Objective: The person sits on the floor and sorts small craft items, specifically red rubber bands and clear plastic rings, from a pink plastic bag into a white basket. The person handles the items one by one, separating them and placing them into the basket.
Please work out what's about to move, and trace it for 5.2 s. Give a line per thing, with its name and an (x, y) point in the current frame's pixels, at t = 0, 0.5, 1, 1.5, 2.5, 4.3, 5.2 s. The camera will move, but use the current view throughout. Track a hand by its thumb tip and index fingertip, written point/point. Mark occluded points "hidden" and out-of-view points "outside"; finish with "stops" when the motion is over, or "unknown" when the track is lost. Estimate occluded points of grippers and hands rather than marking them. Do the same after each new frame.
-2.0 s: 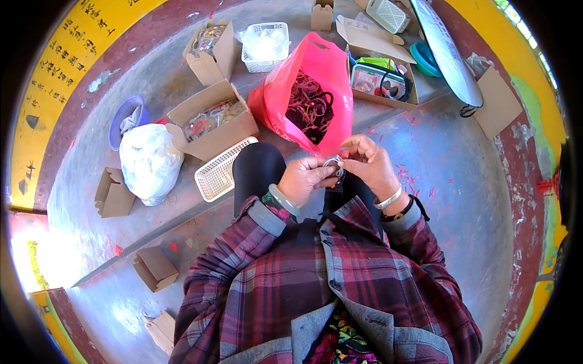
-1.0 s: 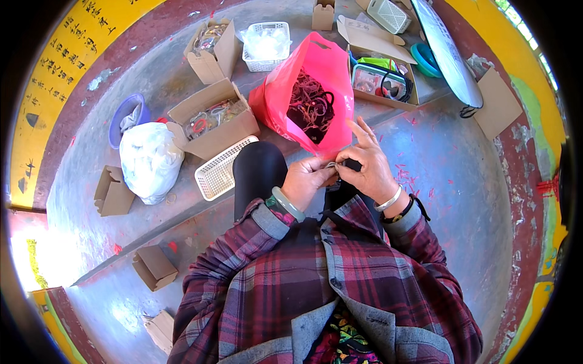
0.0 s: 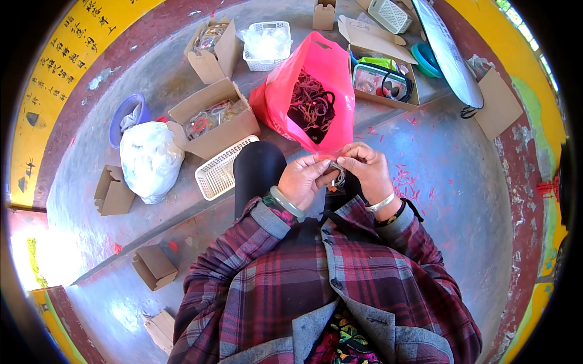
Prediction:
left hand: (323, 160)/(334, 158) (313, 158)/(325, 156) (328, 168)/(338, 161) (329, 174)/(338, 172) (330, 179)/(335, 172) (322, 172)/(334, 171) (329, 173)/(336, 170)
right hand: (341, 160)/(344, 161) (368, 145)/(366, 145) (337, 167)/(335, 161) (339, 175)/(337, 167) (336, 177)/(340, 176) (408, 199)/(410, 198) (342, 174)/(342, 172)

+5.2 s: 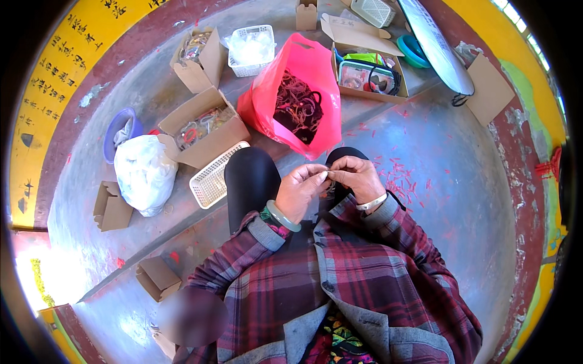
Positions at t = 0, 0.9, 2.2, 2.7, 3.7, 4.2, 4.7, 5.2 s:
grey cord bracelet in clear pouch: (328, 181) (328, 187) (327, 179) (328, 181) (329, 181) (330, 181) (328, 186) (268, 147)
left hand: (319, 173)/(326, 170) (314, 173)/(326, 171) (313, 171)/(322, 165) (320, 174)/(324, 174) (316, 174)/(325, 174) (322, 177)/(326, 171) (321, 177)/(326, 177) (258, 147)/(262, 144)
right hand: (332, 173)/(332, 171) (335, 180)/(328, 176) (335, 169)/(330, 168) (333, 172)/(330, 170) (332, 181)/(332, 179) (337, 174)/(337, 175) (337, 175)/(338, 176) (340, 155)/(336, 152)

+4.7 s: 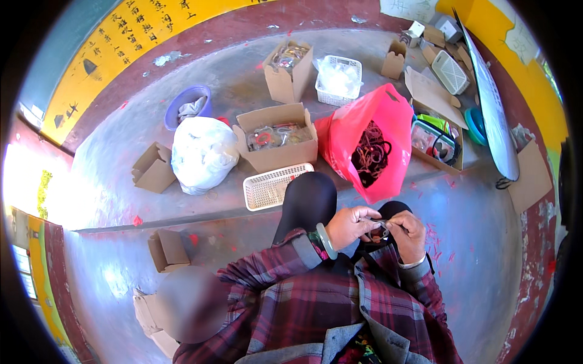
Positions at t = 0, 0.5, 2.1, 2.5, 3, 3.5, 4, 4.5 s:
grey cord bracelet in clear pouch: (379, 231) (343, 180) (302, 132) stops
small clear pouch with red strip: hidden hidden hidden hidden (287, 191) (286, 162) (368, 205) (376, 224)
left hand: (377, 221)/(380, 223) (334, 176)/(337, 175) (291, 197)/(283, 183) (282, 188)/(281, 186) (283, 196)/(281, 196) (288, 162)/(294, 159) (369, 207)/(372, 207) (373, 221)/(373, 220)
right hand: (390, 225)/(391, 225) (397, 208)/(394, 204) (387, 214)/(385, 212) (386, 215)/(385, 212) (385, 214)/(384, 211) (384, 215)/(384, 213) (374, 222)/(368, 223) (383, 224)/(379, 224)

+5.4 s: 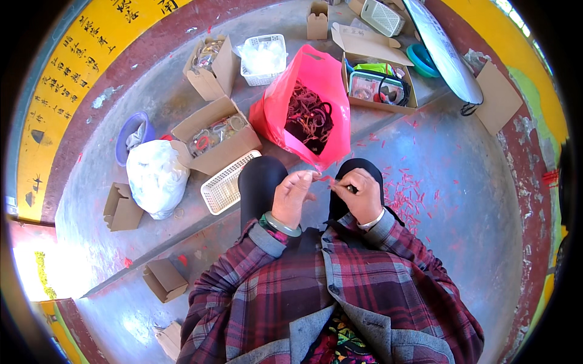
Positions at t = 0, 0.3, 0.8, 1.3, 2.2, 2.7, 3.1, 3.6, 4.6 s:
small clear pouch with red strip: (323, 182) (327, 184) (322, 207) (319, 207) (319, 209) (321, 205) (314, 199) (318, 202) (320, 200)
left hand: (310, 178)/(316, 174) (315, 182)/(321, 174) (318, 205)/(322, 199) (314, 199)/(313, 202) (317, 201)/(321, 196) (318, 197)/(322, 191) (310, 192)/(316, 189) (315, 190)/(319, 187) (315, 192)/(319, 191)
right hand: (335, 188)/(343, 188) (340, 185)/(347, 185) (331, 205)/(334, 202) (334, 203)/(333, 201) (325, 210)/(324, 205) (328, 209)/(329, 208) (321, 198)/(323, 197) (316, 137)/(317, 135) (280, 154)/(277, 148)

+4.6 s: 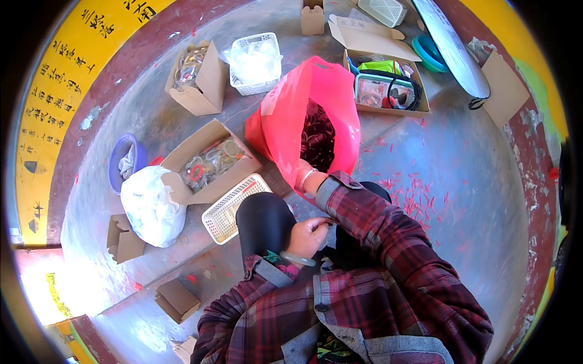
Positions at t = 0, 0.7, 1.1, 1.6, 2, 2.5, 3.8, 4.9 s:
grey cord bracelet: hidden hidden hidden (303, 123) (310, 128) (359, 184) (348, 227) (353, 230)
left hand: (324, 225)/(329, 222) (321, 226)/(328, 223) (320, 225)/(325, 222) (321, 224)/(327, 221) (320, 224)/(326, 221) (323, 222)/(329, 218) (326, 234)/(335, 230) (331, 238)/(341, 234)
right hand: (282, 172)/(278, 164) (315, 140)/(312, 140) (289, 145)/(293, 138) (306, 127)/(306, 124) (316, 117)/(312, 121) (365, 169)/(348, 171) (353, 237)/(349, 199) (363, 239)/(353, 211)

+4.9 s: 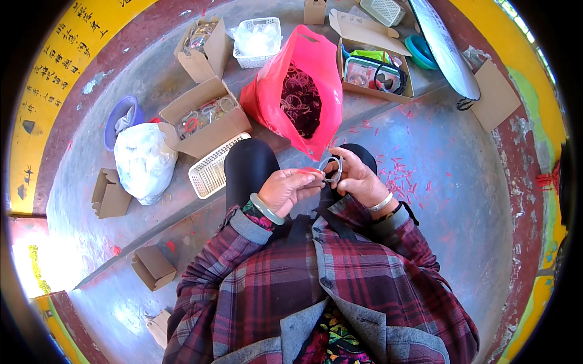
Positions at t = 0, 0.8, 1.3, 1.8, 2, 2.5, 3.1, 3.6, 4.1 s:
grey cord bracelet: (332, 169) (332, 175) (335, 168) (335, 163) (344, 157) (321, 182) (322, 180) (323, 178) (318, 189)
right hand: (341, 178)/(332, 152) (339, 178)/(331, 162) (330, 184)/(320, 160) (336, 166)/(335, 164) (343, 162)/(344, 158) (337, 187)/(329, 179) (334, 186)/(326, 177) (335, 173)/(333, 170) (328, 183)/(321, 181)

